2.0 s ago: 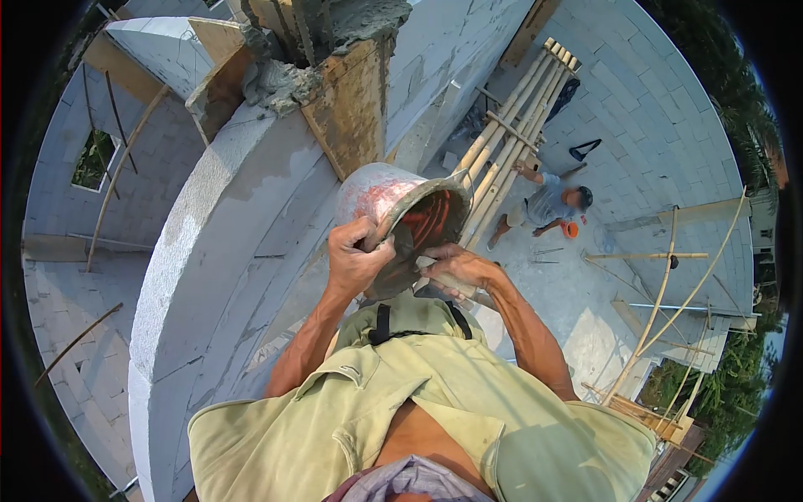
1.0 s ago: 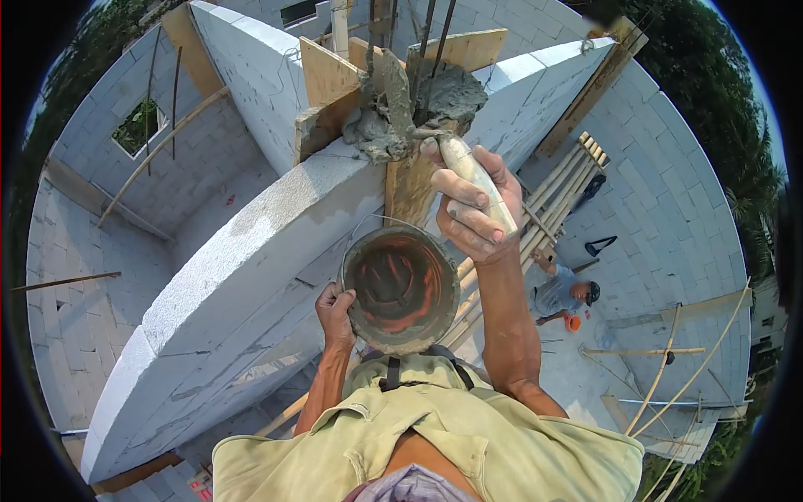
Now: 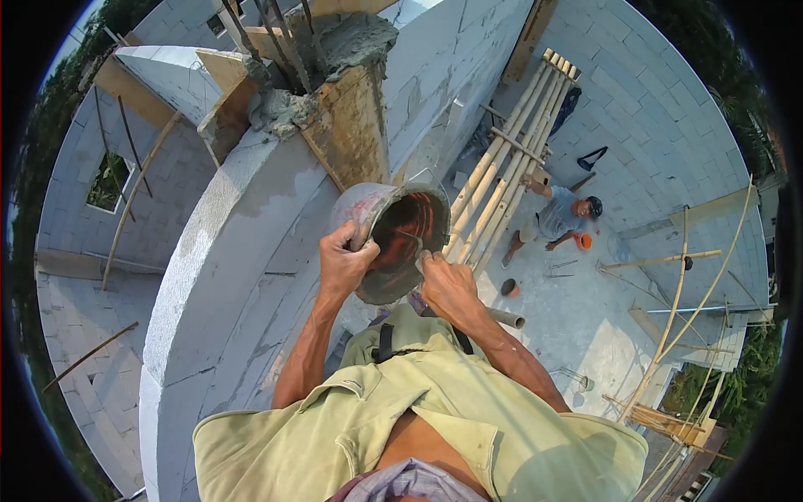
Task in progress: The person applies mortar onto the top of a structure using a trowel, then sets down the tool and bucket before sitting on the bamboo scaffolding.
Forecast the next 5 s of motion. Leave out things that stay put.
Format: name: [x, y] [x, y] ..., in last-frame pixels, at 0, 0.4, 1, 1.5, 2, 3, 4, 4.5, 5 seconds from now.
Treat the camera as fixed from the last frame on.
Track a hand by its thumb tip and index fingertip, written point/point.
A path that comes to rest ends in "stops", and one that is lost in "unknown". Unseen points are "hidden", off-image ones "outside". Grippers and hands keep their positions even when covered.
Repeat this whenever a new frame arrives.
mortar-stained bucket: [393, 238] [403, 248] [367, 283] [372, 291] [384, 265] [465, 232] [493, 214] [483, 204] [483, 204]
metal trowel with pale handle: [415, 251] [400, 289] [283, 123] [305, 122] [403, 176] [492, 186] [519, 195] [508, 220] [485, 128]
left hand: [370, 239]/[351, 249] [353, 259]/[340, 271] [324, 285]/[314, 296] [353, 270]/[346, 280] [388, 233]/[380, 231] [245, 133]/[220, 124] [174, 208]/[168, 220] [153, 234]/[151, 246] [186, 187]/[187, 214]
right hand: [431, 278]/[427, 261] [415, 296]/[404, 301] [344, 179]/[333, 135] [386, 134]/[358, 109] [430, 179]/[415, 163] [486, 207]/[487, 205] [507, 201]/[506, 201] [500, 231]/[501, 235] [495, 160]/[487, 154]

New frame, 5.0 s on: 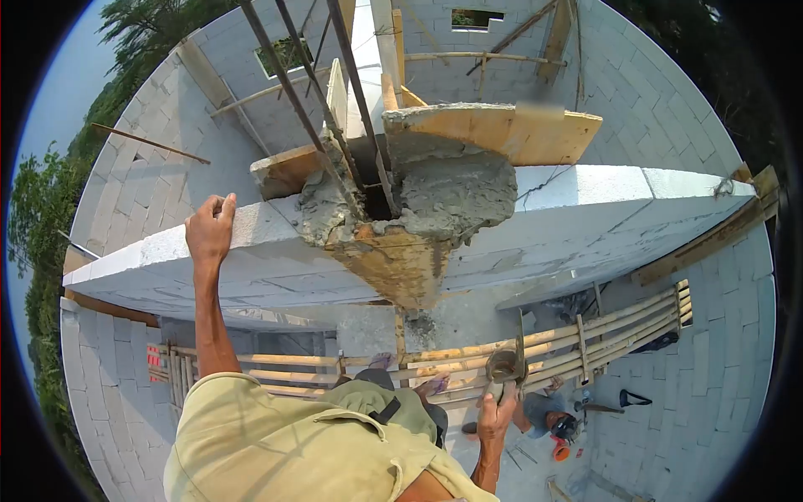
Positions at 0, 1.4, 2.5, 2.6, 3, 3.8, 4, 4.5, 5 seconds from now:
metal trowel with pale handle: [518, 358] [319, 239] [464, 215] [437, 207] [486, 203] [494, 198] [499, 198] [495, 193] [449, 179]
right hand: [489, 391]/[493, 378] [325, 337]/[340, 266] [443, 288]/[479, 283] [425, 286]/[458, 260] [511, 264]/[542, 244] [551, 218]/[542, 179] [555, 210]/[549, 177] [542, 210]/[528, 179] [526, 188]/[482, 157]

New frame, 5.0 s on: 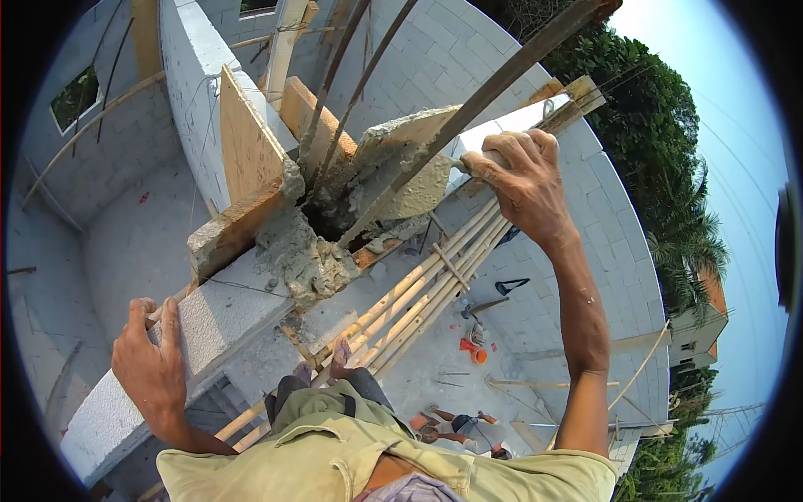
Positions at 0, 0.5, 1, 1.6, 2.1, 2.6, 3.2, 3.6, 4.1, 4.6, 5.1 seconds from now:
metal trowel with pale handle: [424, 182] [445, 198] [458, 261] [417, 185] [394, 151] [397, 146] [408, 166] [435, 161] [427, 147] hidden hidden
left hand: [166, 298]/[150, 305] [169, 294]/[157, 309] [155, 297]/[151, 308] [156, 291]/[150, 312] [154, 293]/[151, 316] [156, 293]/[151, 319] [160, 295]/[153, 318] [162, 302]/[155, 315] [363, 400]/[357, 396] [371, 443]/[349, 458] [367, 461]/[347, 467]
right hand: [492, 176]/[469, 162] [497, 215]/[499, 193] [465, 272]/[451, 270] [487, 183]/[496, 164] [471, 152]/[478, 139] [473, 155]/[476, 144] [467, 167]/[467, 149] [495, 172]/[510, 148] [371, 420]/[370, 414] [362, 458]/[363, 454] [356, 459]/[354, 455]

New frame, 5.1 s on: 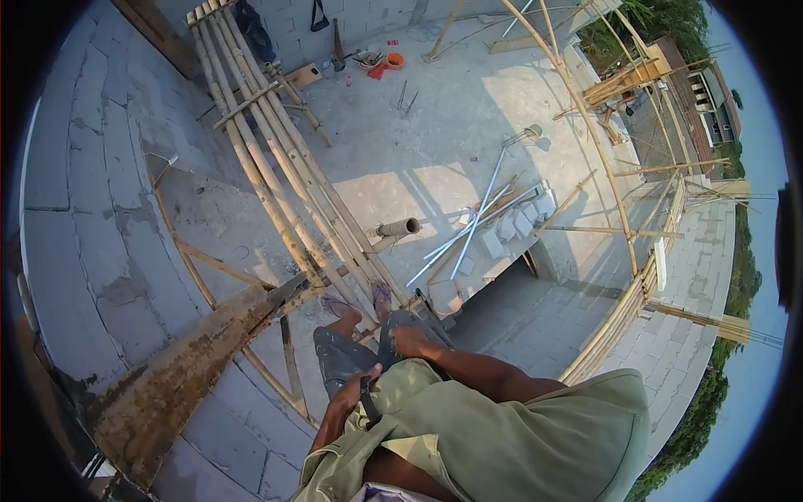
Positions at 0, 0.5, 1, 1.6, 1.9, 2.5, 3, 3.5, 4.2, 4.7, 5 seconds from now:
left hand: [377, 362]/[385, 377] [397, 373]/[402, 386] [413, 374]/[412, 385] [401, 339]/[396, 346] [389, 325]/[383, 329] [378, 317]/[369, 316] [343, 284]/[331, 276] [337, 274]/[330, 267] [346, 267]/[344, 265] stops
right hand: [394, 340]/[392, 334] [380, 339]/[380, 335] [370, 334]/[372, 330] [332, 277]/[331, 272] [310, 275]/[308, 271] [333, 291]/[325, 281] [336, 273]/[334, 264] [341, 272]/[334, 260] stops

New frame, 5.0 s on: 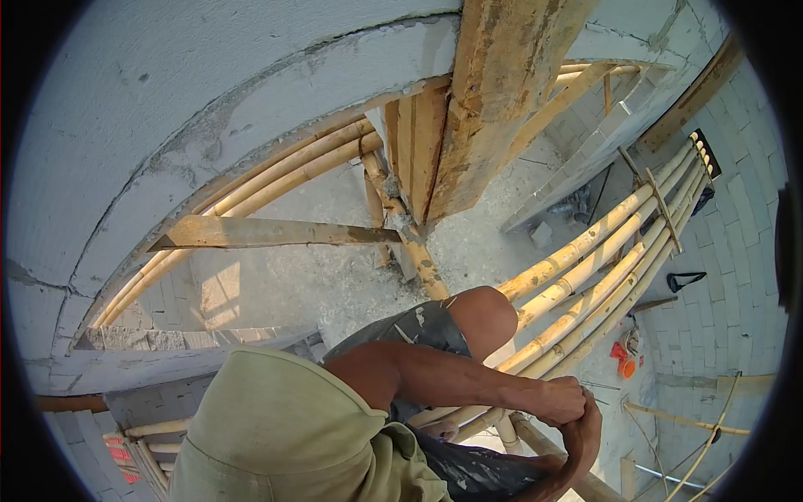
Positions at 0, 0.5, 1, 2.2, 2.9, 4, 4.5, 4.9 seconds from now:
left hand: [559, 416]/[558, 408] [561, 413]/[558, 408] [580, 399]/[589, 390] [615, 392]/[618, 386] [621, 381]/[617, 375] [624, 347]/[621, 341] [624, 352]/[620, 350] [609, 394]/[609, 385]
right hand: [560, 408]/[576, 384] [561, 408]/[579, 384] [590, 395]/[605, 376] [615, 391]/[642, 375] [608, 388]/[637, 374] [485, 404]/[493, 398] [438, 417]/[431, 415] [406, 427]/[417, 427]

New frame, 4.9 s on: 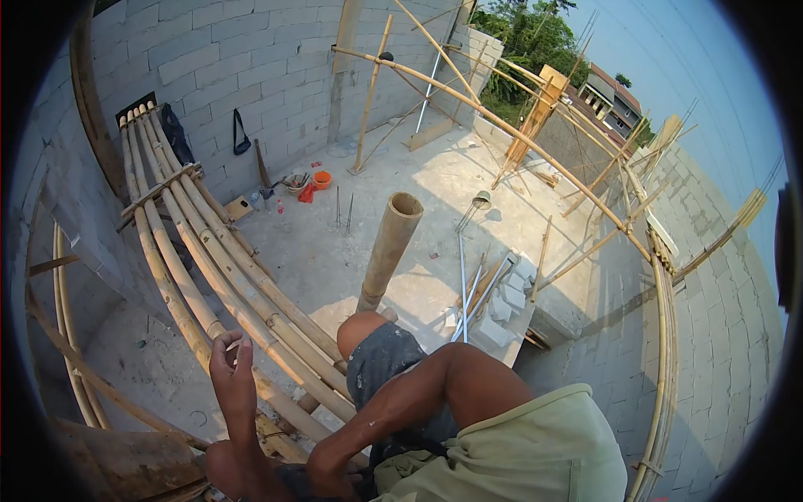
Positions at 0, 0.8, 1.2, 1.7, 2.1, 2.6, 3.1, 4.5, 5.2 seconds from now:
left hand: [241, 336]/[239, 329] [304, 385]/[284, 370] [304, 385]/[286, 370] [304, 384]/[285, 372] [303, 384]/[284, 373] [302, 384]/[283, 372] [282, 372]/[263, 361] [293, 357]/[291, 347] [294, 361]/[295, 358]
right hand: [357, 496]/[357, 481] [341, 493]/[328, 482] [342, 493]/[328, 482] [345, 496]/[328, 484] [347, 497]/[328, 485] [351, 500]/[330, 488] outside [240, 482]/[289, 488] [252, 496]/[295, 497]

